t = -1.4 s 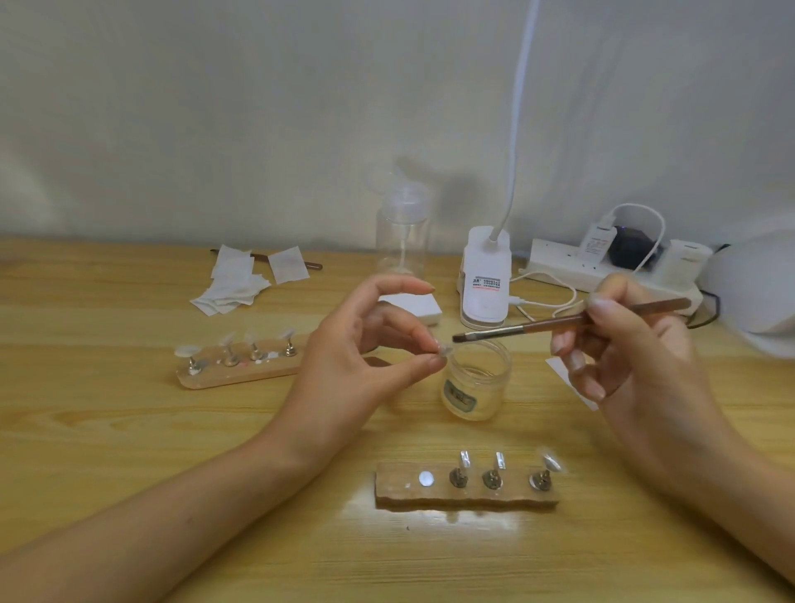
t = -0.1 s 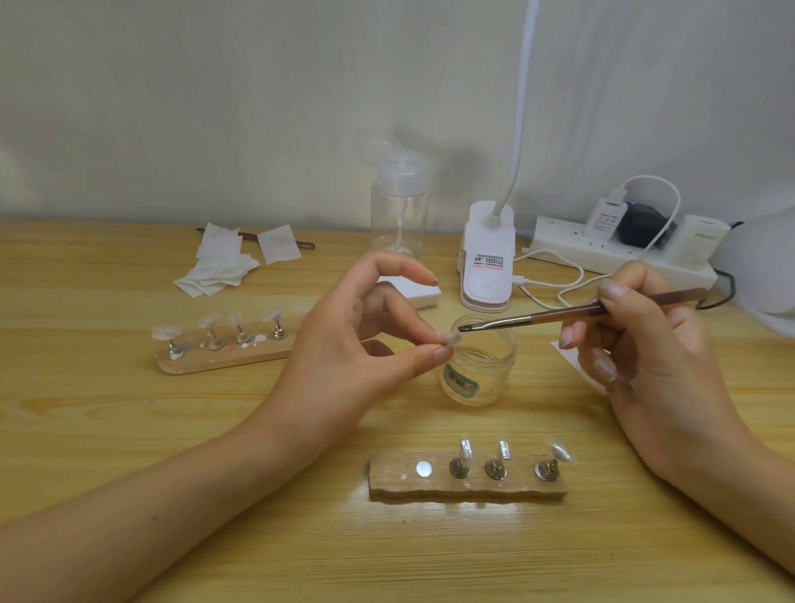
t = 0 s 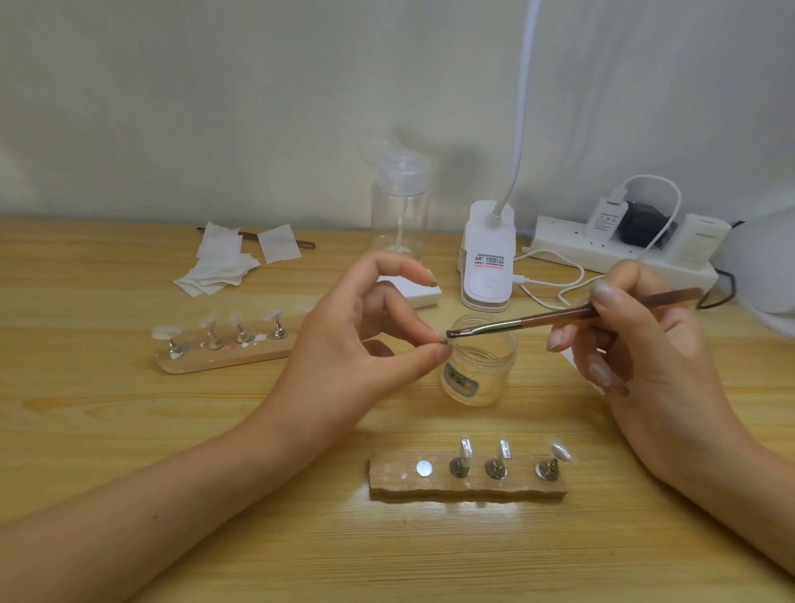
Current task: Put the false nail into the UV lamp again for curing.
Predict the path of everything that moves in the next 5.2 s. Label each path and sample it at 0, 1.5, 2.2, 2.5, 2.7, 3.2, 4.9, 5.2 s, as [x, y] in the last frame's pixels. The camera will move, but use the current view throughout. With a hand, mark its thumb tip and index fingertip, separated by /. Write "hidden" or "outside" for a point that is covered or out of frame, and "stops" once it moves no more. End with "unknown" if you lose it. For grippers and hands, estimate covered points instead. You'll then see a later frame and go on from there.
brown-handled nail brush: [574, 313] [587, 319] [626, 324] [567, 347] [554, 355] [546, 372] [660, 437] [660, 437]
false nail on metal stand: [448, 342] [442, 337] [428, 456] [438, 469] [432, 463] stops
left hand: [455, 349]/[439, 280] [453, 352]/[441, 287] [437, 455]/[430, 383] [439, 468]/[427, 398] [435, 472]/[430, 404] [436, 469]/[434, 403] [375, 269]/[407, 304] [369, 274]/[404, 302]
right hand: [599, 276]/[612, 315] [603, 290]/[613, 320] [555, 396]/[582, 353] [494, 475]/[534, 399] [491, 471]/[520, 405] [480, 461]/[509, 414] [605, 450]/[574, 335] [553, 498]/[534, 362]

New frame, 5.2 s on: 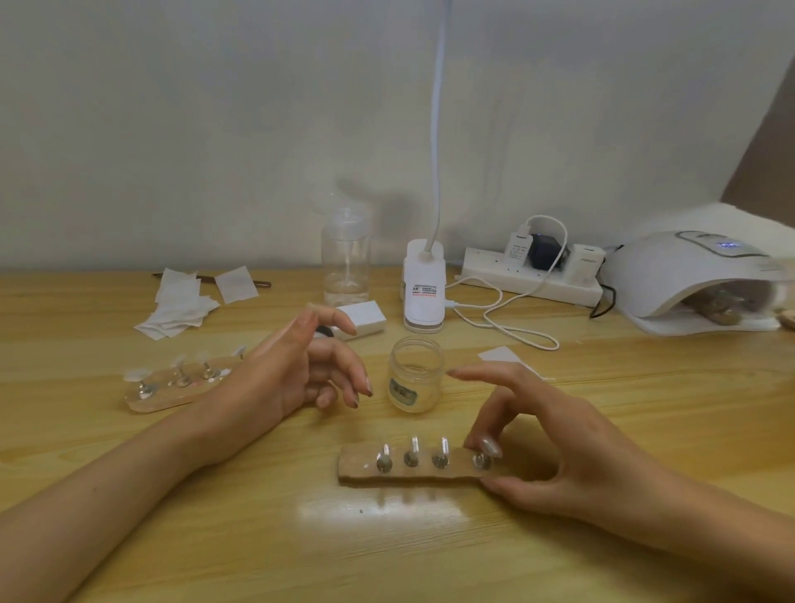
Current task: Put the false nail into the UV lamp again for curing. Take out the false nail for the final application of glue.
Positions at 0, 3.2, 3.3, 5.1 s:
rectangular wooden nail holder: [419, 465] [634, 371] stops

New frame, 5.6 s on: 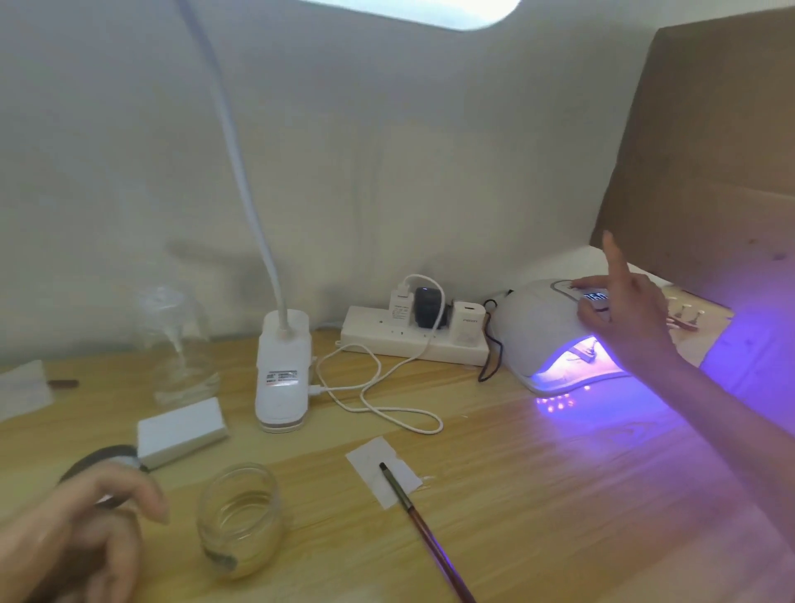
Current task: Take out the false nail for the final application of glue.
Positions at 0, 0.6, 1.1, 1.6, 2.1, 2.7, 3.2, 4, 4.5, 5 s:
brown-handled nail brush: [427, 535] hidden hidden hidden [326, 427] [321, 430] [276, 438] [297, 426] [309, 432] [293, 436]
oval wooden nail holder: hidden [45, 513] [85, 549] outside outside stops
false nail on metal stand: hidden hidden outside outside [256, 602] [211, 375] [237, 390] [253, 411] [260, 434] [269, 439]

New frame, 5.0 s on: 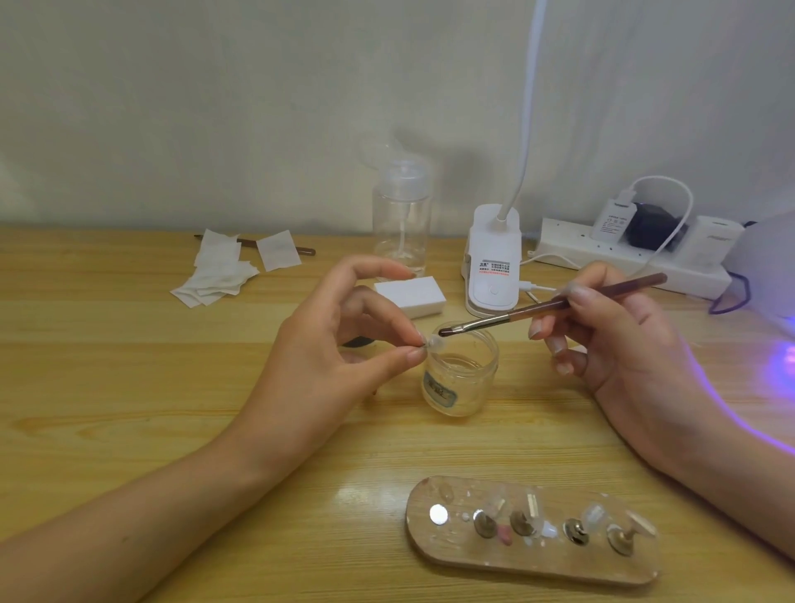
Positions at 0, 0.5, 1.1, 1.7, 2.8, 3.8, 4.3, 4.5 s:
brown-handled nail brush: [553, 305] [545, 311] [541, 311] [554, 303] [553, 310] [609, 307] [634, 290] [650, 312]
left hand: [428, 350]/[414, 274] [430, 348]/[419, 276] [427, 349]/[417, 279] [433, 354]/[420, 283] [438, 365]/[420, 283] [436, 364]/[427, 288] stops
right hand: [571, 288]/[579, 310] [555, 291]/[570, 312] [562, 290]/[568, 308] [566, 284]/[577, 304] [569, 288]/[577, 305] [595, 285]/[612, 305] [630, 272]/[652, 284] [635, 300]/[649, 296]

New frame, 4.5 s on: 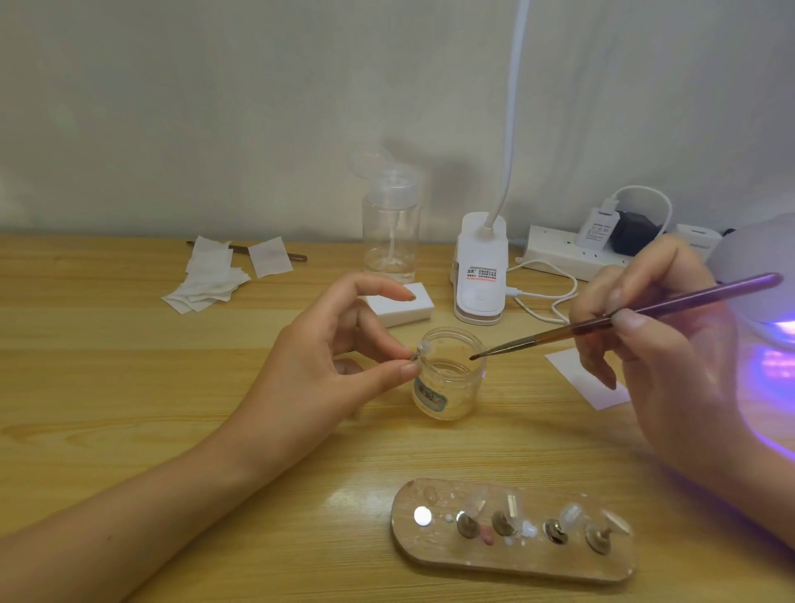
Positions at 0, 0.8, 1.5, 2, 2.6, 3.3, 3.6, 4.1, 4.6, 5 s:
brown-handled nail brush: [625, 318] [538, 317] [556, 316] [556, 319] [548, 323] [558, 317] [554, 322] [552, 314] [545, 312] [543, 314]
right hand: [610, 307]/[624, 303] [562, 290]/[572, 316] [565, 294]/[581, 317] [566, 294]/[586, 318] [562, 297]/[577, 319] [568, 292]/[585, 315] [558, 292]/[579, 318] [561, 285]/[583, 313] [561, 284]/[579, 314] [557, 285]/[576, 315]

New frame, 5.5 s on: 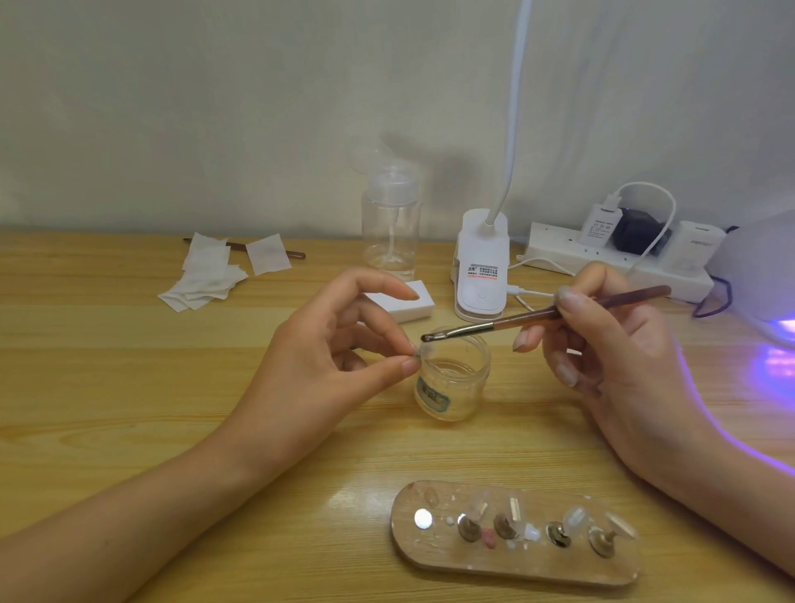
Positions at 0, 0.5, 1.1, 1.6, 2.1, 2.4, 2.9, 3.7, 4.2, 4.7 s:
brown-handled nail brush: [547, 315] [548, 319] [563, 317] [620, 286] [648, 311] [648, 297] [534, 310] [541, 305] [547, 312] [559, 310]
right hand: [564, 286]/[584, 315] [562, 294]/[579, 317] [569, 293]/[587, 319] [622, 258]/[650, 282] [623, 290]/[637, 268] [635, 276]/[651, 257] [550, 282]/[562, 313] [558, 275]/[572, 305] [559, 278]/[576, 308] [564, 280]/[581, 309]

